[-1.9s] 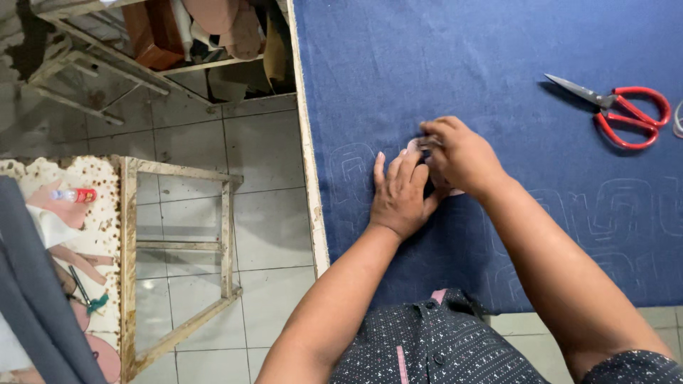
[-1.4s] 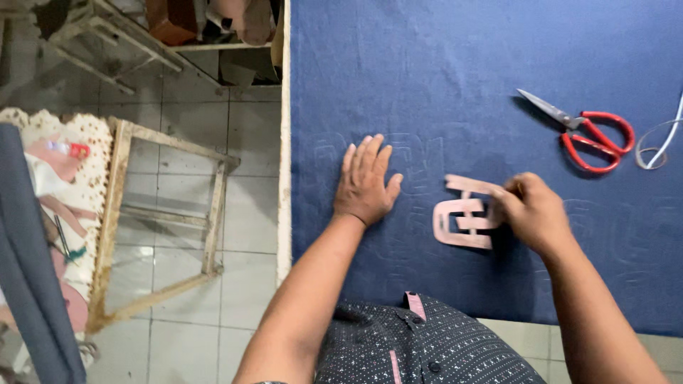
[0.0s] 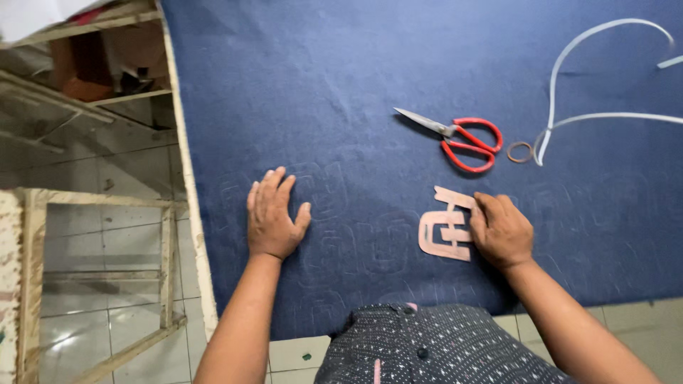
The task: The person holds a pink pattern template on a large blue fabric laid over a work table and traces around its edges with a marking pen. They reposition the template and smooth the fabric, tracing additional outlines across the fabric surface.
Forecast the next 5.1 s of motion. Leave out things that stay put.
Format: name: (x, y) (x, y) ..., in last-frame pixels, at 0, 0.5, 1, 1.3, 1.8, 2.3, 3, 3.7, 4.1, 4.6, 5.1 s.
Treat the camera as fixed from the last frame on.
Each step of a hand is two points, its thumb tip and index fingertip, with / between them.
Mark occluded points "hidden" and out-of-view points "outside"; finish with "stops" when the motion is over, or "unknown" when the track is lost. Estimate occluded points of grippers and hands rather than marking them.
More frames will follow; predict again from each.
pink pattern template: (448, 224) (448, 224) (447, 222) (402, 177) (381, 180) stops
thin marking pen: hidden hidden hidden hidden hidden hidden hidden hidden (359, 162) (353, 200) (349, 156)
left hand: (307, 206)/(292, 177) (267, 214)/(242, 196) (341, 215)/(329, 194) (367, 220)/(354, 193) (359, 215)/(351, 191) (357, 212)/(350, 190) (357, 210)/(352, 192) (376, 205)/(379, 189) (396, 213)/(387, 188) (400, 220)/(390, 196) (394, 209)/(388, 187)
right hand: (476, 208)/(477, 198) (477, 206)/(480, 199) (479, 202)/(481, 195) (437, 188)/(437, 185) (422, 178)/(425, 160) (417, 178)/(413, 147) (416, 178)/(413, 148) (415, 180)/(414, 150) (371, 171)/(366, 165) (353, 196)/(356, 193) (352, 159)/(355, 156)

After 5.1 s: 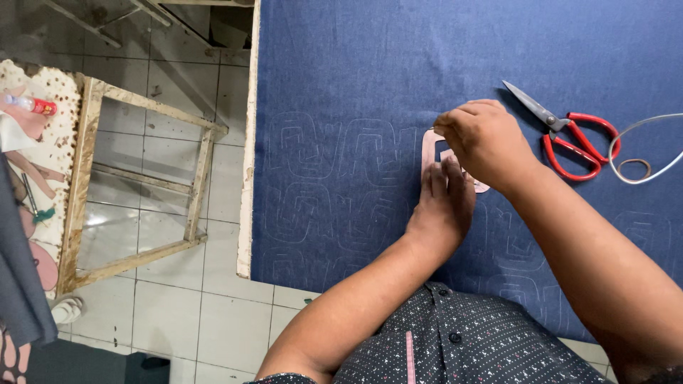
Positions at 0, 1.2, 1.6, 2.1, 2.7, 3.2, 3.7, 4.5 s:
thin marking pen: (437, 126) (497, 174) (481, 176) (475, 151) (449, 164) (449, 185) (455, 159) (458, 150)
left hand: (461, 195)/(462, 170) (434, 179)/(447, 164) (429, 174)/(435, 155) (427, 173)/(426, 165) (425, 172)/(426, 164) (423, 169)/(426, 164) (430, 177)/(425, 167) (431, 177)/(430, 158)
right hand: (439, 129)/(443, 127) (491, 177)/(493, 170) (478, 183)/(478, 176) (473, 155)/(475, 149) (453, 170)/(450, 165) (449, 193)/(444, 186) (455, 169)/(456, 163) (459, 154)/(457, 148)

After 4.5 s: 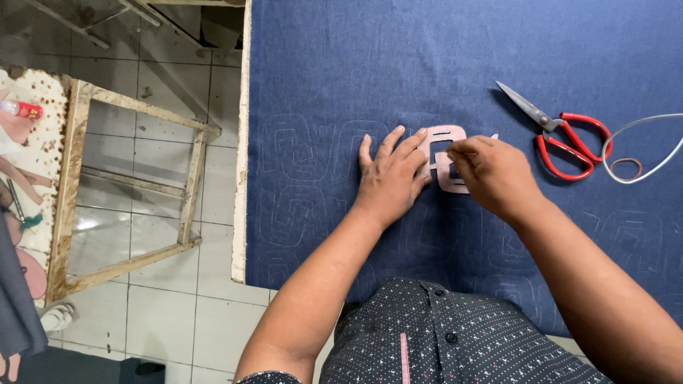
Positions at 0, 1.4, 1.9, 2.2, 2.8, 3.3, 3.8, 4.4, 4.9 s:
thin marking pen: (452, 151) (503, 151) (514, 135) (515, 136) (473, 196) (464, 176) (484, 185) (455, 133) hidden
left hand: (427, 178)/(425, 160) (448, 188)/(443, 163) (448, 188)/(443, 162) (448, 188)/(443, 162) (443, 183)/(443, 160) (429, 173)/(436, 164) (445, 185)/(438, 165) (442, 181)/(440, 160) (444, 185)/(435, 167)
right hand: (454, 156)/(452, 149) (493, 151)/(498, 146) (507, 135)/(511, 129) (509, 139)/(513, 135) (470, 206)/(469, 196) (460, 177)/(463, 172) (481, 190)/(482, 186) (454, 137)/(453, 133) (509, 137)/(504, 123)

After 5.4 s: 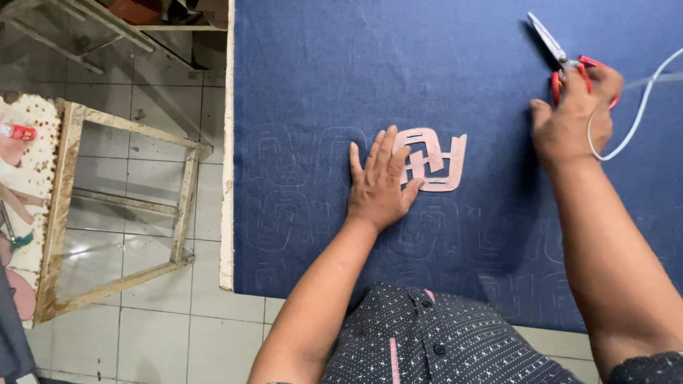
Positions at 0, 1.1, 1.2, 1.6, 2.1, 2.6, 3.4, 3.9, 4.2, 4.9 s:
pink pattern template: (428, 160) (513, 177) (515, 177) (514, 167) (523, 177) (520, 163) (527, 165) (527, 165) (527, 165) (515, 164)
thin marking pen: hidden (561, 188) (560, 187) (555, 182) hidden hidden hidden (593, 166) (584, 176) (563, 200)
brown rubber band: (585, 163) (585, 163) (585, 163) (585, 163) (585, 163) (585, 163) (597, 158) (619, 150) (634, 145) (634, 145)
looped white strip: (646, 96) outside outside outside outside outside outside outside outside outside
left hand: (420, 182)/(406, 148) (451, 199)/(447, 171) (473, 205)/(466, 178) (469, 191)/(464, 166) (465, 188)/(453, 168) (465, 188)/(464, 165) (488, 200)/(475, 156) (491, 203)/(475, 168) (492, 204)/(478, 170) (475, 193)/(471, 169)
right hand: (534, 110)/(557, 90) (545, 200)/(555, 180) (545, 199)/(557, 175) (545, 192)/(544, 170) (542, 177)/(558, 171) (541, 185)/(536, 191) (577, 175)/(578, 160) (594, 169)/(598, 146) (561, 181)/(566, 165) (545, 202)/(545, 178)

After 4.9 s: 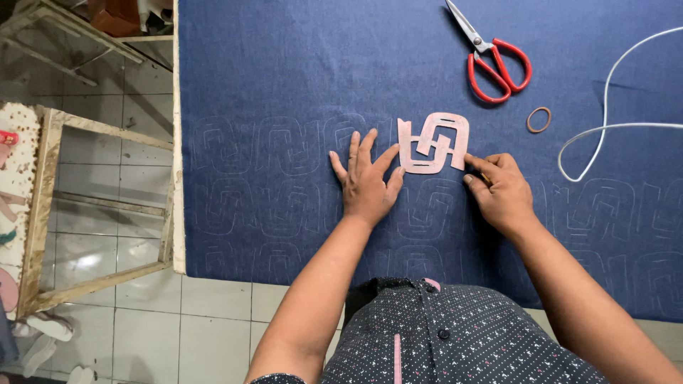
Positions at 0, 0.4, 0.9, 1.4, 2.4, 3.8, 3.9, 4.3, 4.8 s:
thin marking pen: (483, 176) (485, 177) (485, 177) (484, 177) (485, 176) (483, 150) (480, 156) hidden hidden
left hand: (402, 173)/(397, 150) (402, 173)/(397, 149) (402, 172)/(398, 148) (402, 171)/(398, 148) (405, 171)/(398, 144) (415, 181)/(404, 159) (413, 181)/(404, 159) (402, 170)/(396, 154) (401, 170)/(395, 153)
right hand: (467, 179)/(466, 156) (466, 179)/(467, 158) (467, 180)/(467, 158) (467, 181)/(467, 158) (466, 181)/(466, 158) (467, 159)/(482, 141) (465, 165)/(475, 135) (462, 164)/(467, 128) (468, 165)/(467, 133)

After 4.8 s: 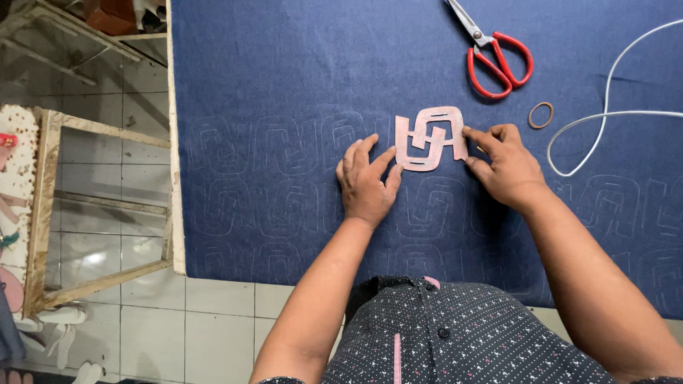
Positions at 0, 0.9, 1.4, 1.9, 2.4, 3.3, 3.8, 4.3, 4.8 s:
right hand: (468, 163)/(466, 130) (469, 162)/(467, 131) (469, 164)/(469, 132) (471, 164)/(468, 131) (486, 156)/(478, 125) (471, 165)/(469, 132) stops

